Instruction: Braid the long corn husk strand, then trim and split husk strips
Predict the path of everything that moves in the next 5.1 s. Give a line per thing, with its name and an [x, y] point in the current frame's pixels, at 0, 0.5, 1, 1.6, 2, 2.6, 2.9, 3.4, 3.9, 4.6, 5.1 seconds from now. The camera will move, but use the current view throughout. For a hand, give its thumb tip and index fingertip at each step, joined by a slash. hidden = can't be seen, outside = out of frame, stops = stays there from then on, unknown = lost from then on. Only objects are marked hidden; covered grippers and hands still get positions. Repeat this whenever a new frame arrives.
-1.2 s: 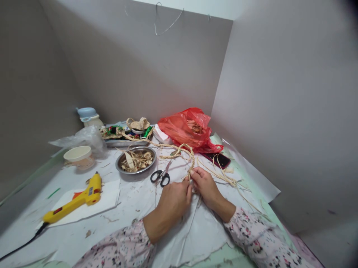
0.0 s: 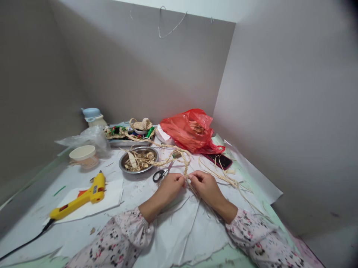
long braided corn husk strand: [186, 166] [179, 167] [179, 165] [176, 162] [177, 163] [178, 164] [179, 164] [179, 164] [186, 164] [186, 165] [186, 167]
thin corn husk strip: hidden hidden hidden [206, 159] [202, 158] [191, 174] [179, 175] [175, 193] [164, 205] [180, 216] [176, 223]
right hand: [191, 176]/[187, 181] [187, 185]/[181, 179] [187, 186]/[181, 182] [210, 168]/[208, 169] [212, 165]/[210, 165] [198, 177]/[194, 175] [195, 186]/[189, 184] [197, 186]/[190, 183] [194, 177]/[191, 176] [193, 178]/[190, 179] [192, 178]/[187, 177]

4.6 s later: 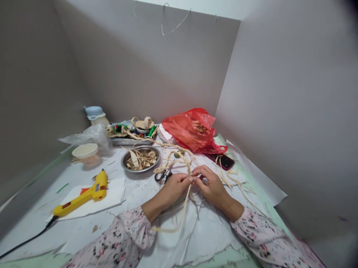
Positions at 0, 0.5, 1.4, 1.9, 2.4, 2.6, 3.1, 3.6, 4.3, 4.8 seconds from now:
long braided corn husk strand: [188, 165] [188, 167] [189, 166] [192, 165] [197, 158] [199, 156] [205, 155] [195, 161] [190, 164] [187, 166]
thin corn husk strip: [182, 216] [178, 223] hidden hidden hidden hidden hidden hidden hidden hidden
left hand: [195, 179]/[193, 187] [194, 181]/[194, 188] [192, 182]/[192, 190] [191, 178]/[191, 187] [195, 185]/[195, 190] [195, 186]/[195, 192] [197, 185]/[194, 194] [195, 176]/[197, 185] [190, 180]/[188, 190] [187, 177]/[188, 187]
right hand: [195, 178]/[192, 178] [194, 177]/[189, 177] [193, 180]/[190, 184] [196, 176]/[194, 180] [197, 171]/[196, 176] [197, 169]/[196, 176] [201, 167]/[202, 174] [193, 174]/[195, 180] [194, 177]/[190, 183] [191, 179]/[188, 180]

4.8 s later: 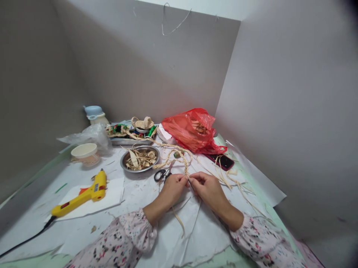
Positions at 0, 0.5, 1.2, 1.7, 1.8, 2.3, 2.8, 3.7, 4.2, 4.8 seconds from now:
long braided corn husk strand: [186, 166] [180, 164] [179, 164] [179, 163] [180, 163] [179, 163] [179, 163] [181, 164] stops
thin corn husk strip: hidden hidden [216, 162] [198, 167] [192, 174] [187, 179] [185, 185] [182, 211] [183, 217] [172, 212]
left hand: [187, 178]/[188, 188] [187, 173]/[182, 182] [186, 172]/[187, 179] [187, 173]/[189, 179] [188, 173]/[188, 179] [186, 171]/[186, 177] [188, 171]/[182, 181] [190, 173]/[183, 184] [191, 174]/[186, 182] [192, 175]/[191, 182]
right hand: [191, 179]/[188, 181] [189, 185]/[183, 178] [222, 177]/[217, 177] [200, 172]/[198, 169] [198, 175]/[195, 172] [199, 179]/[193, 173] [195, 186]/[190, 180] [195, 181]/[188, 180] [194, 182]/[188, 182] [196, 179]/[193, 172]

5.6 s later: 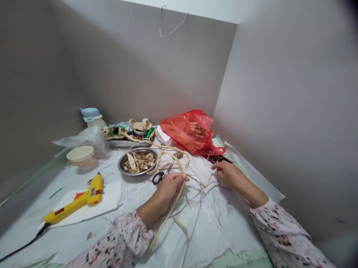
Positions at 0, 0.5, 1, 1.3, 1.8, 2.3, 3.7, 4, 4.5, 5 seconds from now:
long braided corn husk strand: [179, 165] [178, 165] [179, 164] [178, 165] [177, 165] [178, 165] [185, 168] [185, 166] [187, 168] [191, 164]
thin corn husk strip: [213, 174] [209, 173] [196, 189] [190, 193] [187, 187] [185, 188] hidden hidden hidden hidden
left hand: [187, 176]/[188, 182] [186, 174]/[187, 180] [189, 174]/[186, 182] [188, 173]/[182, 182] [187, 173]/[186, 178] [187, 173]/[179, 184] [189, 182]/[188, 190] [186, 182]/[187, 191] [186, 183]/[187, 192] [188, 181]/[188, 188]
right hand: [217, 172]/[210, 169] [209, 174]/[206, 175] [190, 180]/[187, 172] [187, 185]/[184, 172] [188, 184]/[189, 172] [189, 191]/[185, 174] [190, 181]/[188, 185] [190, 181]/[189, 186] [190, 183]/[190, 187] [193, 177]/[193, 181]

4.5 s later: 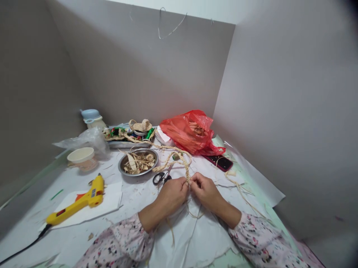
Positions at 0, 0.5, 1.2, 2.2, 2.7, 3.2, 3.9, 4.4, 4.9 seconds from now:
long braided corn husk strand: [187, 167] [191, 164] [199, 157] [188, 166] [185, 168] [182, 167] stops
thin corn husk strip: hidden hidden hidden [232, 179] [232, 179] [232, 179] [232, 179] [225, 171] [194, 178]
left hand: [186, 183]/[187, 192] [188, 181]/[188, 187] [187, 190]/[184, 191] [194, 178]/[195, 188] [189, 181]/[186, 191] [188, 178]/[187, 188] [186, 173]/[186, 179] [189, 178]/[190, 181] [190, 177]/[187, 183]
right hand: [190, 182]/[190, 187] [193, 177]/[193, 180] [199, 170]/[200, 176] [191, 177]/[191, 183] [191, 180]/[188, 185] [191, 181]/[188, 184] [195, 186]/[193, 184] [224, 172]/[224, 176] [196, 183]/[189, 170]

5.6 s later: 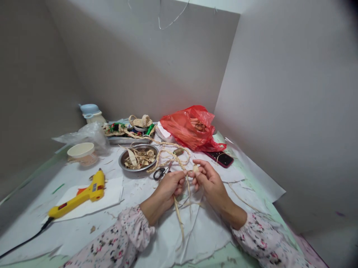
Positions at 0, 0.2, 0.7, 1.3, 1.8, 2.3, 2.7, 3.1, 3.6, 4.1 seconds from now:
thin corn husk strip: [196, 170] [191, 175] [190, 176] [189, 178] [188, 181] [188, 181] [189, 184] hidden hidden hidden
left hand: [190, 171]/[189, 177] [190, 170]/[187, 178] [190, 171]/[183, 180] [191, 170]/[185, 179] [190, 170]/[185, 181] [191, 170]/[185, 180] [192, 172]/[186, 182] [192, 173]/[192, 179] [192, 180]/[191, 188] [189, 180]/[190, 188]
right hand: [196, 173]/[192, 164] [193, 174]/[190, 171] [191, 177]/[190, 170] [190, 177]/[191, 167] [192, 179]/[188, 171] [192, 179]/[187, 172] [191, 180]/[185, 173] [202, 167]/[196, 163] [192, 178]/[188, 184] [192, 178]/[190, 182]

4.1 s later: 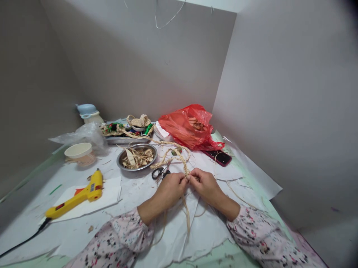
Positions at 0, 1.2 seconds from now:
long braided corn husk strand: [185, 164] [201, 151]
right hand: [190, 177]/[188, 181] [202, 162]/[203, 170]

